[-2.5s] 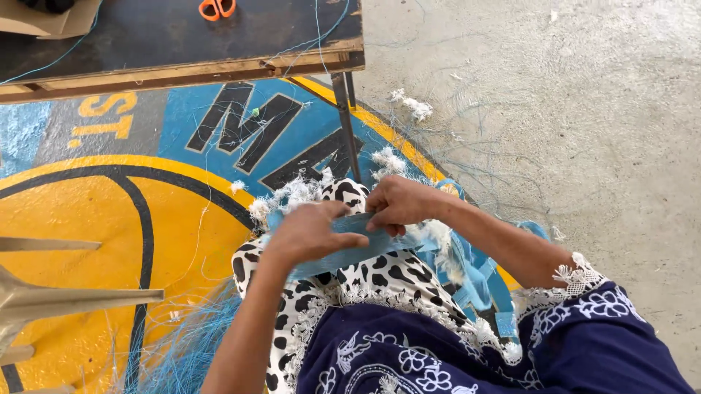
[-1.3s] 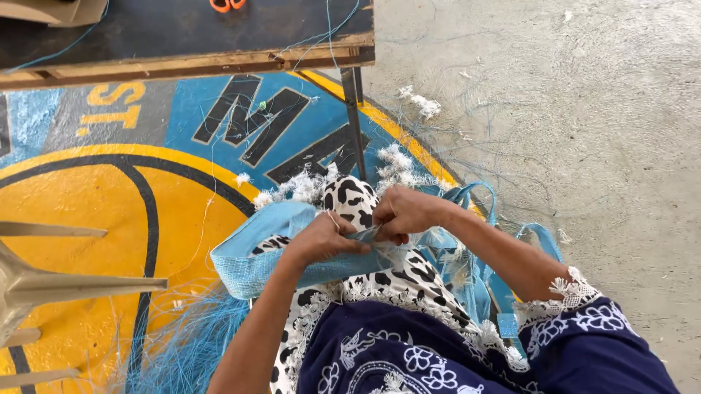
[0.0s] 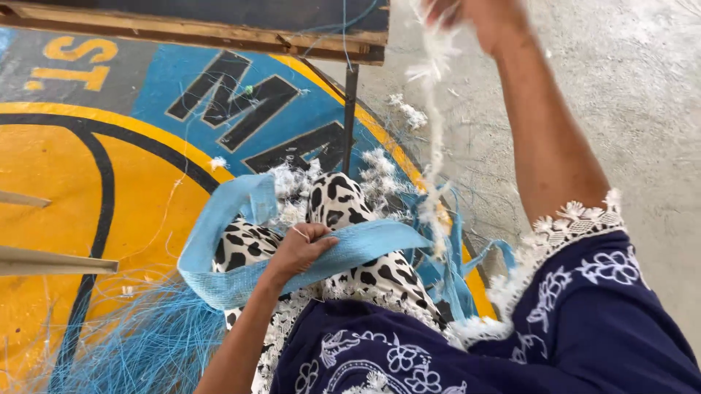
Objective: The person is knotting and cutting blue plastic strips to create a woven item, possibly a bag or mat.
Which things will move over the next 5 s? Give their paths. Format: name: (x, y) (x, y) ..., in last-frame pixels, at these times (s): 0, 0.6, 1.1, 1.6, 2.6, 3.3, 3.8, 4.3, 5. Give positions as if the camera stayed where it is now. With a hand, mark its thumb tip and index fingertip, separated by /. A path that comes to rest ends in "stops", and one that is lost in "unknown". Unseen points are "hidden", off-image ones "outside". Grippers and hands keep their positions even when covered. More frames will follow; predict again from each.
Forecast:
orange-handled scissors: outside outside outside outside (404, 240) (396, 266) (392, 272) stops
wide blue woven strip: (279, 270) (275, 270) (270, 290) (261, 269) (249, 230) (238, 252) (233, 263) (234, 260) (239, 265)
left hand: (338, 243)/(335, 249) (341, 245)/(336, 251) (357, 256)/(356, 255) (374, 262)/(378, 257) (340, 201)/(337, 204) (328, 211)/(322, 211) (326, 218)/(322, 218) (328, 220)/(326, 217) (331, 223)/(330, 223)

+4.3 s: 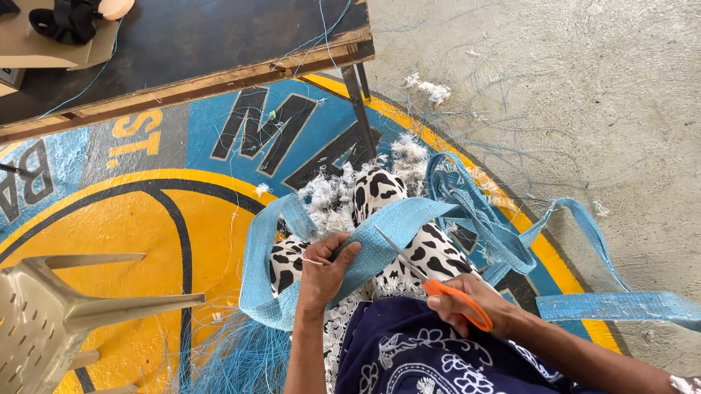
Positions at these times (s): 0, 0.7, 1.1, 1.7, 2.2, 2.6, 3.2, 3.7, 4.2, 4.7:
orange-handled scissors: (429, 283) (432, 285) (429, 277) (426, 274) (424, 269) (422, 268) (429, 273) (441, 265) (480, 206) (406, 236)
wide blue woven strip: (285, 304) (288, 308) (291, 309) (291, 308) (292, 309) (291, 310) (289, 312) (288, 314) (277, 305) (293, 282)
left hand: (360, 246)/(359, 242) (364, 247)/(365, 246) (373, 249)/(374, 248) (372, 247)/(373, 249) (377, 250)/(378, 251) (380, 253)/(382, 252) (378, 264)/(378, 264) (384, 274)/(385, 271) (378, 259)/(373, 251) (397, 279)/(397, 258)
right hand: (433, 302)/(452, 318) (436, 309)/(451, 317) (436, 296)/(450, 309) (430, 295)/(445, 305) (432, 291)/(442, 299) (432, 286)/(443, 294) (435, 292)/(453, 299) (436, 279)/(440, 265) (462, 229)/(468, 222) (412, 277)/(432, 262)

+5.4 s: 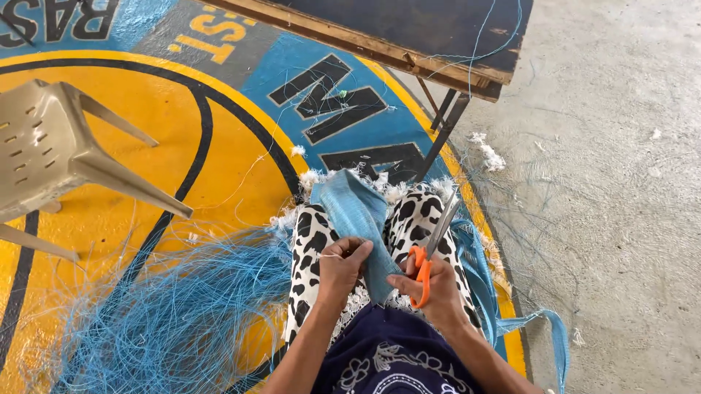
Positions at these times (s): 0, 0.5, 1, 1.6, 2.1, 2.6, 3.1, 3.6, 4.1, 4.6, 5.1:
orange-handled scissors: (427, 254) (451, 242) (437, 259) (400, 176) (458, 11) outside (562, 3) outside (485, 118) (453, 142) (396, 233)
wide blue woven strip: (356, 217) (376, 230) (373, 251) (345, 226) (346, 211) (350, 210) (350, 210) (350, 210) (350, 210) (350, 210) (360, 248)
long thin blue thread: hidden hidden hidden (364, 199) outside outside (470, 77) (428, 18) (395, 25) (466, 24) (466, 24)
left hand: (368, 245)/(371, 250) (80, 175)/(95, 163) (350, 217)/(354, 219) (378, 242)/(384, 251) (381, 251)/(385, 258) (397, 207)/(400, 207) (406, 196)/(411, 192) (406, 172)/(411, 172) (394, 144)/(401, 140) (397, 142)/(391, 133) (380, 278)/(351, 267)
right hand: (391, 281)/(413, 283) (417, 269)/(421, 253) (403, 283)/(405, 268) (378, 199)/(379, 199) (411, 48)/(417, 40) (494, 6)/outside (510, 2)/outside (490, 27)/(510, 29) (460, 132)/(470, 137) (433, 153)/(447, 148) (396, 251)/(406, 248)

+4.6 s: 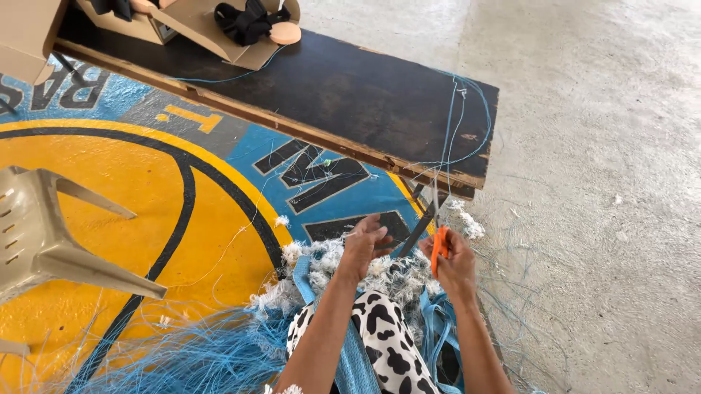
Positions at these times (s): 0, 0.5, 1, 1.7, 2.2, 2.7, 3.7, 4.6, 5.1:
orange-handled scissors: (439, 231) (385, 327) (400, 313) outside outside outside outside outside outside
wide blue woven strip: (353, 361) (348, 348) (359, 323) (299, 296) (321, 310) (324, 309) (327, 313) (338, 310) (343, 308)
left hand: (384, 227)/(377, 215) (369, 377)/(338, 364) (366, 352)/(326, 325) (344, 343)/(343, 325) (359, 375)/(360, 343) (360, 378)/(361, 349) (366, 375)/(364, 350) (369, 382)/(369, 360) (376, 383)/(375, 366)
right hand: (420, 243)/(434, 236) (386, 350)/(397, 344) (390, 353)/(392, 330) outside outside outside outside outside outside

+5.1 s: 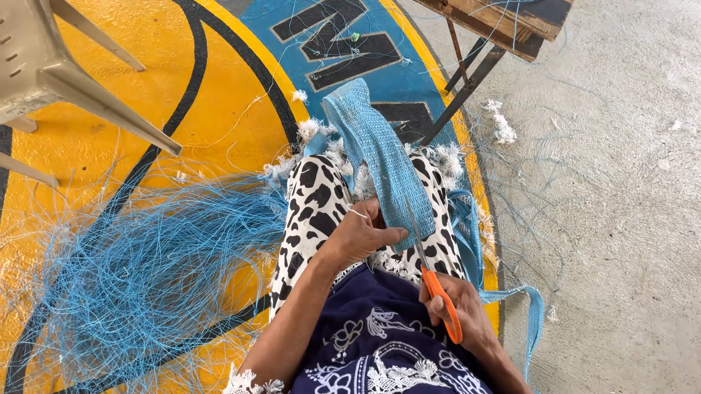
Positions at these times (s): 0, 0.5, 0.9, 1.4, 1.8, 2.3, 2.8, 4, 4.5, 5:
orange-handled scissors: (428, 271) (426, 279) (426, 276) (425, 276) (428, 278) (430, 280) (429, 276) (430, 286) (431, 280) (441, 280)
wide blue woven strip: (386, 161) (386, 181) (388, 176) (391, 182) (392, 193) (396, 192) (399, 196) (394, 212) stops
left hand: (406, 235)/(407, 223) (399, 215)/(396, 192) (402, 220)/(399, 191) (402, 222)/(400, 192) (393, 208)/(394, 191) (398, 215)/(401, 198) (404, 223)/(406, 208) (392, 207)/(388, 192) (396, 209)/(394, 189) (397, 218)/(396, 189)
right hand: (438, 299)/(428, 307) (429, 303)/(430, 314) (429, 298)/(428, 312) (427, 298)/(427, 313) (435, 300)/(432, 321) (443, 305)/(433, 318) (433, 298)/(427, 313) (441, 311)/(445, 312) (440, 310)/(445, 306) (452, 310)/(458, 286)

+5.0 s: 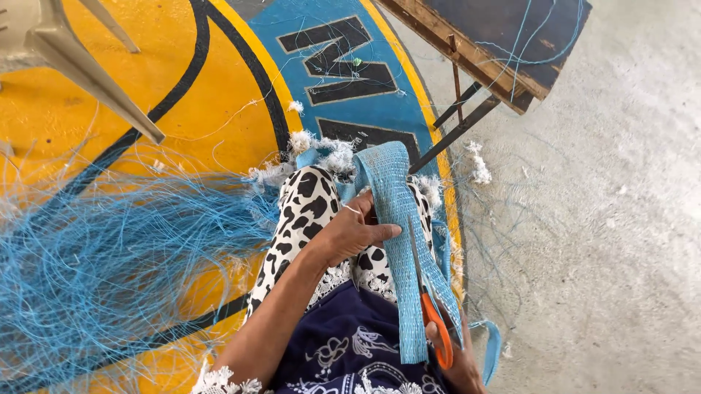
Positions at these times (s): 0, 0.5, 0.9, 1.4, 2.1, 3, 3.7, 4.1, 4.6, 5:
orange-handled scissors: (424, 295) (429, 290) (429, 289) (431, 294) (432, 293) (431, 306) (416, 283) (400, 275) (413, 265) (421, 267)
wide blue woven strip: (401, 219) (401, 217) (404, 219) (405, 218) (408, 216) (387, 199) (393, 213) (391, 207) (399, 204) (402, 200)
left hand: (399, 228)/(401, 200) (400, 231)/(400, 201) (403, 237)/(407, 210) (395, 200)/(400, 190) (400, 207)/(405, 191) (384, 187)/(389, 170) (388, 203)/(390, 188) (386, 206)/(387, 180) (391, 201)/(389, 171) (396, 194)/(390, 174)
right hand: (432, 326)/(438, 304) (437, 328)/(436, 318) (436, 316)/(438, 316) (440, 330)/(441, 312) (445, 337)/(445, 321) (457, 335)/(434, 341) (439, 314)/(412, 318) (417, 305)/(394, 300) (436, 292)/(408, 288) (445, 312)/(417, 300)

